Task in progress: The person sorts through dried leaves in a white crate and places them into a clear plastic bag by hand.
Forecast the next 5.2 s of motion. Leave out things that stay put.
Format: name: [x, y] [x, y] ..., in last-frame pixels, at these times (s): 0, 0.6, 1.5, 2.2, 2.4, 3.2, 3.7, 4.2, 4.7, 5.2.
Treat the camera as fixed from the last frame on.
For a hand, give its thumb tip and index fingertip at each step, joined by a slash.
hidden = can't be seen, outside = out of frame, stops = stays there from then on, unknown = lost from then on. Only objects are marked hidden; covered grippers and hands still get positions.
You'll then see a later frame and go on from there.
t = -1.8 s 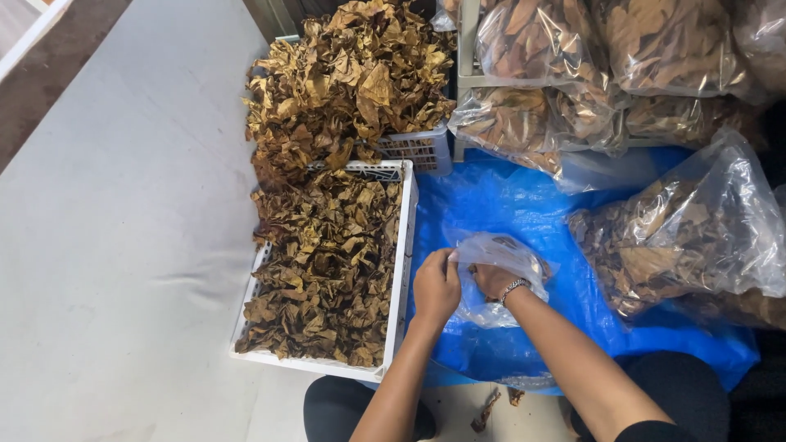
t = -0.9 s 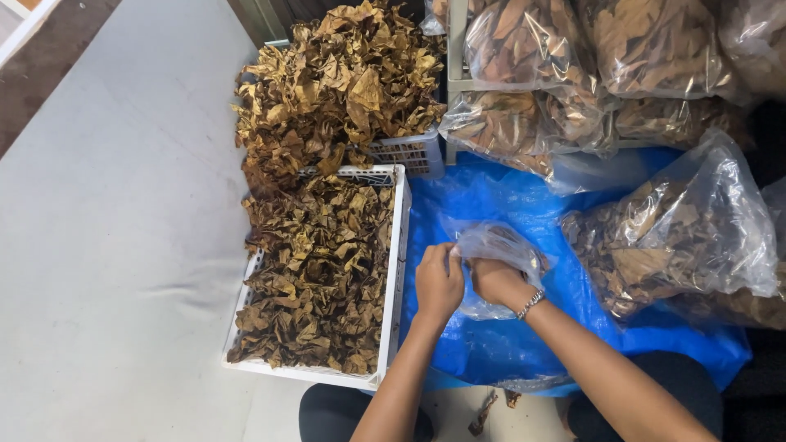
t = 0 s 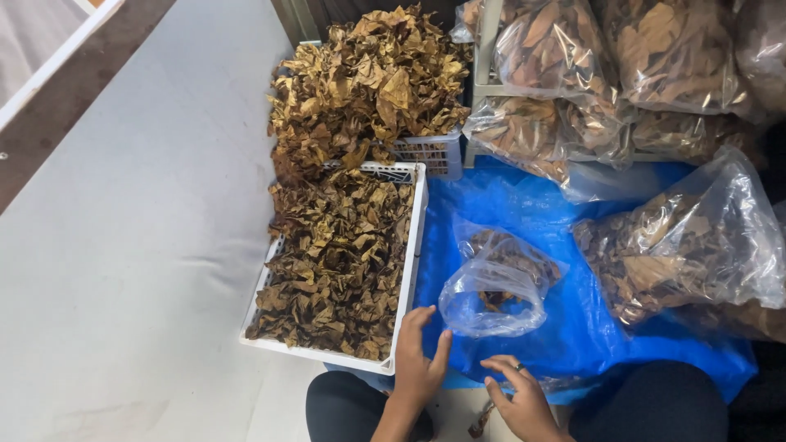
handful of dried leaves: hidden hidden hidden hidden hidden [339, 236] [365, 232] [403, 245] [454, 288] [504, 326]
left hand: [444, 330]/[432, 307] [339, 280]/[314, 263] [328, 245]/[296, 222] [324, 241]/[319, 241] [310, 231]/[304, 226] [325, 239]/[313, 233] [344, 226]/[351, 221] [390, 248]/[386, 236] [446, 295]/[443, 281] [512, 340]/[498, 311]
right hand: [487, 376]/[480, 364] [415, 362]/[437, 300] [341, 274]/[345, 225] [340, 264]/[350, 252] [318, 247]/[326, 212] [334, 233]/[333, 220] [370, 210]/[371, 203] [394, 238]/[398, 226] [449, 282]/[450, 271] [517, 318]/[513, 307]

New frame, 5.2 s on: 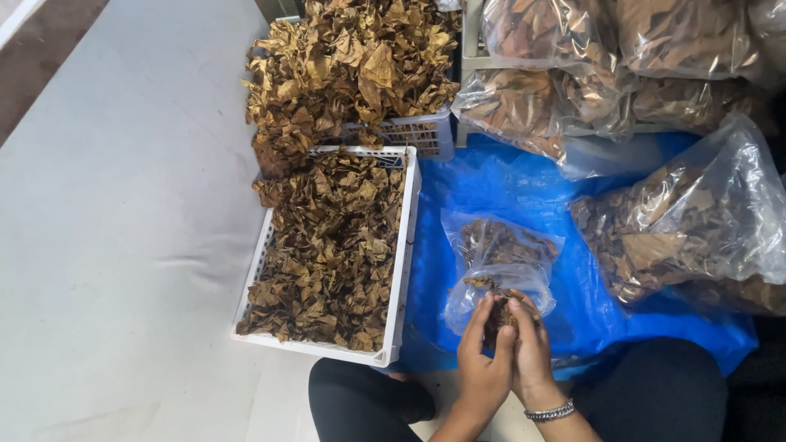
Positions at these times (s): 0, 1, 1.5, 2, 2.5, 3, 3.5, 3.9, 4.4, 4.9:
small clear plastic bag: [501, 263] [503, 266] [503, 266] [507, 257] [504, 258] [506, 257] [496, 260] [497, 250] [492, 246] [497, 244]
handful of dried leaves: [500, 312] [508, 324] [499, 280] [501, 269] hidden hidden hidden hidden hidden hidden
left hand: [508, 328]/[493, 298] [477, 285]/[469, 274] [477, 263]/[471, 261] [471, 250]/[472, 254] [461, 245]/[470, 255] [469, 230]/[470, 236] [479, 293]/[472, 292] [466, 288]/[475, 282] [466, 282]/[469, 276] [471, 276]/[473, 272]
right hand: [513, 304]/[509, 292] [510, 303]/[506, 299] [484, 257]/[491, 255] [475, 288]/[487, 262] [479, 270]/[480, 265] [479, 259]/[483, 260] [478, 252]/[481, 262] [481, 256]/[475, 255] [478, 259]/[472, 246] [543, 248]/[549, 242]

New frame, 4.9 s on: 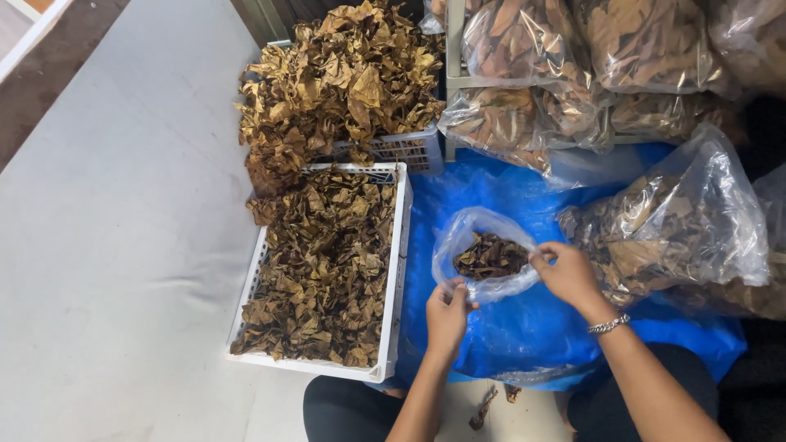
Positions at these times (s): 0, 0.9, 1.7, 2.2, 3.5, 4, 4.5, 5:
small clear plastic bag: [486, 254] [496, 238] [503, 245] [494, 276] [480, 259] [476, 287] [467, 308] [467, 308]
left hand: [461, 287]/[463, 282] [459, 267]/[469, 275] [476, 288]/[466, 281] [457, 307]/[450, 308] [445, 298]/[416, 279] [433, 327]/[411, 309] [383, 342]/[384, 330] [347, 326]/[346, 319]
right hand: [530, 257]/[535, 250] [536, 222]/[534, 210] [544, 195]/[559, 184] [520, 264]/[538, 241] [473, 302]/[480, 273] [470, 332]/[475, 318] [460, 350]/[464, 345] [411, 301]/[410, 281]

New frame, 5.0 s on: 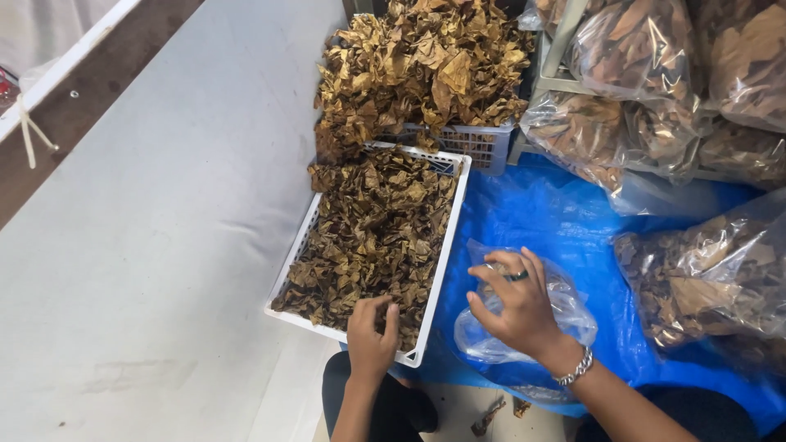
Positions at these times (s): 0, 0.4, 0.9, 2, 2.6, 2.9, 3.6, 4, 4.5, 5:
small clear plastic bag: [528, 309] [528, 309] [528, 309] [528, 309] [528, 309] [528, 309] [528, 309] [528, 309] [540, 301] [556, 298]
handful of dried leaves: hidden hidden hidden [409, 213] [413, 197] [413, 208] [526, 301] [608, 382] [554, 371] [536, 312]
left hand: [394, 308]/[392, 300] [400, 296]/[392, 290] [403, 295]/[392, 289] [400, 294]/[394, 295] [401, 295]/[393, 294] [402, 296]/[388, 287] [441, 330]/[427, 306] [486, 330]/[478, 308] [504, 298]/[501, 293] [527, 299]/[530, 300]
right hand: [470, 295]/[472, 276] [431, 247]/[430, 221] [407, 233]/[404, 186] [408, 219]/[398, 214] [402, 192]/[398, 182] [420, 200]/[406, 194] [572, 294]/[516, 279] [641, 377]/[585, 349] [568, 360]/[542, 349] [537, 307]/[534, 298]

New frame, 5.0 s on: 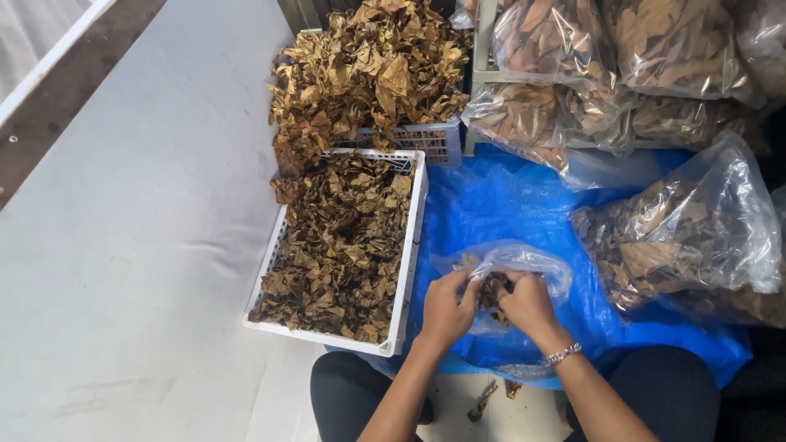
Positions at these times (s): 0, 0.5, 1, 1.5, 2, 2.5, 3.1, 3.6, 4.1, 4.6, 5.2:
small clear plastic bag: [511, 276] [526, 248] [517, 252] [521, 262] [520, 264] [521, 265] [516, 263] [516, 268] [506, 274] stops
handful of dried leaves: [496, 292] [503, 258] [497, 261] hidden hidden hidden hidden hidden hidden hidden hidden
left hand: [480, 280]/[484, 280] [476, 246]/[482, 249] [467, 233]/[472, 238] [472, 241]/[480, 245] [476, 244]/[481, 250] [477, 244]/[484, 251] [474, 244]/[483, 250] [479, 262]/[480, 257] [471, 310]/[454, 282] [333, 295]/[329, 287] [351, 286]/[342, 280]
right hand: [496, 287]/[494, 279] [514, 234]/[524, 236] [493, 265]/[492, 245] [494, 264]/[498, 256] [500, 286]/[507, 280] [491, 283]/[486, 262] [492, 277]/[494, 271] [479, 284]/[492, 279] [497, 318]/[490, 298] [469, 365]/[462, 354] [415, 336]/[410, 327]

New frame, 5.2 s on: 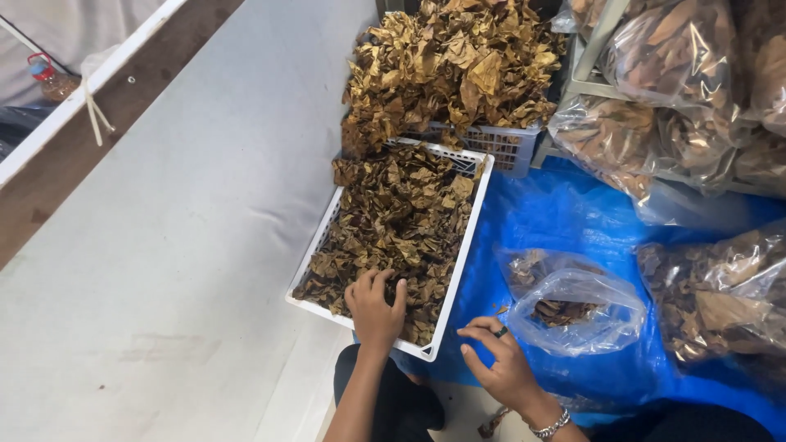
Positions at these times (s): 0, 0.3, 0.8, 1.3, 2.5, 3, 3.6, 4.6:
handful of dried leaves: hidden hidden hidden [411, 257] [420, 240] [432, 235] [572, 302] [566, 320]
left hand: [402, 281]/[392, 273] [402, 280]/[390, 273] [397, 275]/[385, 271] [397, 274]/[383, 271] [396, 272]/[382, 271] [397, 272]/[382, 271] [398, 277]/[382, 274] [540, 319]/[533, 298]
right hand: [464, 345]/[458, 335] [443, 308]/[442, 290] [409, 286]/[395, 236] [418, 277]/[405, 256] [424, 238]/[426, 221] [430, 230]/[430, 216] [578, 294]/[562, 279] [575, 303]/[571, 296]

